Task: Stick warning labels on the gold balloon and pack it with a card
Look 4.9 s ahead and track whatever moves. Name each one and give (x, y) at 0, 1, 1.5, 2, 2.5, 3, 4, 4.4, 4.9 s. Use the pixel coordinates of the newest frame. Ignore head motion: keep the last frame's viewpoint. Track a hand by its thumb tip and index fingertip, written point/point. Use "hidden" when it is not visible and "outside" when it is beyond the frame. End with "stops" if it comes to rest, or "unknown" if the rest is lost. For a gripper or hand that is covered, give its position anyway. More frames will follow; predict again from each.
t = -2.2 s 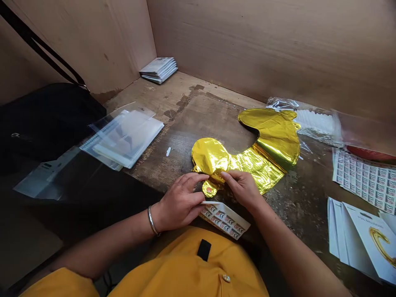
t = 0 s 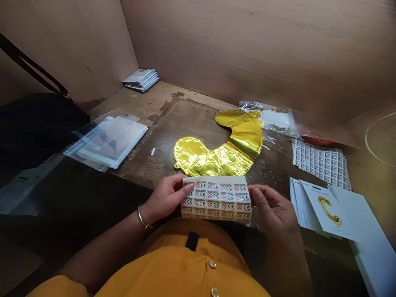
CE warning label sheet: (216, 199) (217, 189) (215, 200) (214, 206) (208, 191) (207, 201) (207, 208) (192, 221) (189, 217)
left hand: (194, 185)/(192, 190) (190, 185)/(192, 179) (198, 193)/(197, 180) (195, 192)/(196, 185) (190, 191)/(187, 195) (193, 190)/(187, 190) (205, 199)/(201, 200) (200, 202)/(201, 202) (198, 200)/(200, 204)
right hand: (255, 190)/(246, 192) (242, 189)/(240, 188) (239, 201)/(243, 188) (236, 203)/(237, 195) (240, 199)/(238, 205) (230, 198)/(230, 208) (217, 201)/(214, 203) (210, 204)/(211, 210) (213, 195)/(209, 192)

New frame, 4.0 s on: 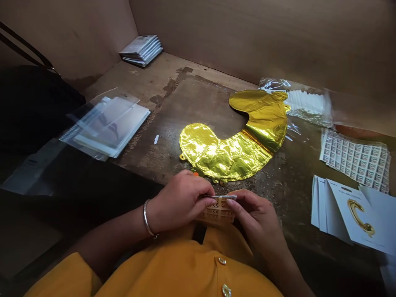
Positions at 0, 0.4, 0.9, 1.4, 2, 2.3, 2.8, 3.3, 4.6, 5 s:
CE warning label sheet: (217, 210) (198, 222) (196, 218) (198, 216) (197, 217) (197, 218) (200, 196) (192, 198) stops
gold foil letter balloon: (239, 155) (239, 155) (239, 155) (239, 155) (239, 155) (239, 155) (239, 155) (239, 155) (238, 147) (237, 152)
left hand: (214, 200)/(210, 200) (209, 202)/(209, 201) (207, 200)/(208, 203) (207, 200)/(208, 203) (207, 200)/(209, 203) (208, 201)/(208, 203) (199, 187)/(201, 188) (193, 188)/(194, 193) (194, 190)/(195, 193) (190, 190)/(190, 195)
right hand: (228, 202)/(225, 204) (220, 205)/(221, 211) (224, 196)/(219, 191) (224, 198)/(216, 195) (222, 196)/(217, 194) (221, 207)/(215, 199) (236, 169)/(237, 169) (207, 165)/(207, 167) (220, 159)/(215, 157) (203, 177)/(195, 172)

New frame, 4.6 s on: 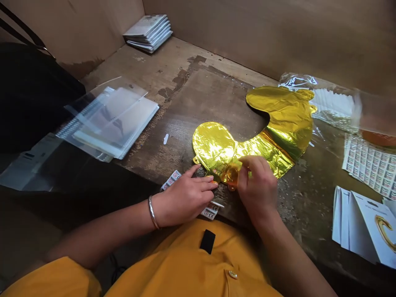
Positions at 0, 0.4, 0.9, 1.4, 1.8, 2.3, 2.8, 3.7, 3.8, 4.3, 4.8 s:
CE warning label sheet: (209, 210) (209, 210) (210, 203) (213, 208) (211, 207) (216, 204) (215, 216) (211, 232) (209, 233) (209, 234) (206, 234)
gold foil letter balloon: (260, 152) (259, 159) (261, 156) (262, 156) (255, 143) (292, 119) (289, 120) stops
left hand: (210, 199)/(209, 202) (206, 201)/(205, 205) (205, 193)/(205, 193) (216, 194)/(210, 195) (213, 195)/(212, 196) (215, 195)/(213, 197) (222, 205)/(219, 203) (229, 210)/(223, 211) (229, 210)/(222, 211) (228, 208)/(221, 209) (228, 205)/(221, 208)
right hand: (239, 166)/(233, 162) (218, 183)/(209, 178) (222, 168)/(224, 174) (223, 177)/(224, 162) (265, 135)/(270, 147) (329, 119)/(320, 113) (239, 200)/(236, 202) (238, 212)/(231, 207) (237, 216)/(231, 210) (239, 206)/(231, 199) (237, 215)/(229, 211)

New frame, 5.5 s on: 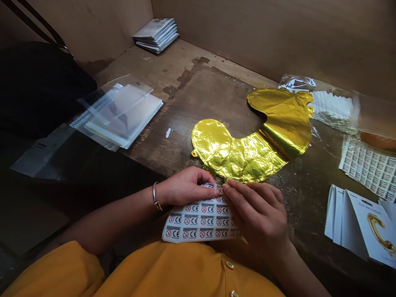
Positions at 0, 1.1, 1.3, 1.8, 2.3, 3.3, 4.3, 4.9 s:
CE warning label sheet: (201, 218) (213, 197) (211, 201) (211, 201) (212, 201) (210, 200) (213, 197) (214, 199)
gold foil letter balloon: (252, 156) (252, 156) (252, 156) (252, 156) (252, 156) (253, 153) (257, 150) (254, 149)
left hand: (222, 193)/(217, 196) (207, 183)/(204, 186) (205, 190)/(206, 194) (204, 190)/(206, 194) (204, 191)/(205, 194) (201, 193)/(200, 197) (202, 186)/(202, 187) (212, 187)/(209, 187)
right hand: (228, 203)/(224, 188) (245, 173)/(245, 173) (225, 165)/(226, 169) (219, 163)/(219, 167) (216, 163)/(217, 167) (216, 180)/(204, 171) (223, 155)/(222, 166) (233, 157)/(234, 148)

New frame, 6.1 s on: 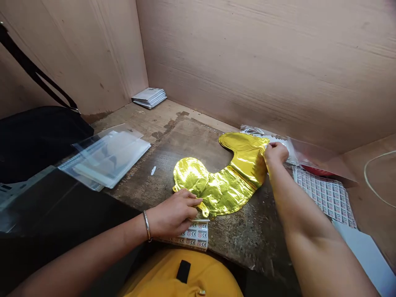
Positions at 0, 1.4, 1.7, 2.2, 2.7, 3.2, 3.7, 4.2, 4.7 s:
CE warning label sheet: (192, 234) (184, 244) (183, 244) (182, 243) (182, 245) (182, 245) (183, 246) (195, 233) (191, 240)
left hand: (191, 220)/(188, 223) (195, 228)/(199, 227) (195, 229)/(198, 229) (195, 228)/(198, 228) (194, 228)/(198, 228) (195, 228)/(198, 227) (195, 229)/(198, 228) (187, 223)/(191, 225) (179, 226)/(179, 233)
right hand: (266, 136)/(263, 140) (204, 227)/(199, 224) (204, 233)/(199, 226) (201, 226)/(198, 218) (203, 226)/(201, 217) (206, 229)/(201, 223) (206, 231)/(200, 226) (212, 221)/(210, 220) (197, 197)/(198, 201)

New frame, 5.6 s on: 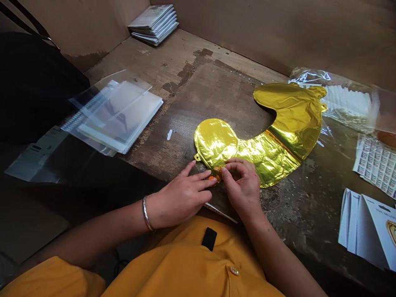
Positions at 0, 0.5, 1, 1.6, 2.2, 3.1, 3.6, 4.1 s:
left hand: (205, 199)/(204, 203) (206, 198)/(204, 202) (205, 199)/(205, 202) (204, 200)/(206, 202) (197, 200)/(197, 201) (210, 199)/(209, 200) (214, 198)/(210, 197) (208, 196)/(207, 198)
right hand: (224, 168)/(224, 170) (223, 168)/(223, 171) (221, 167)/(221, 172) (235, 167)/(230, 164) (216, 181)/(214, 174) (228, 162)/(229, 173) (228, 181)/(230, 161) unknown

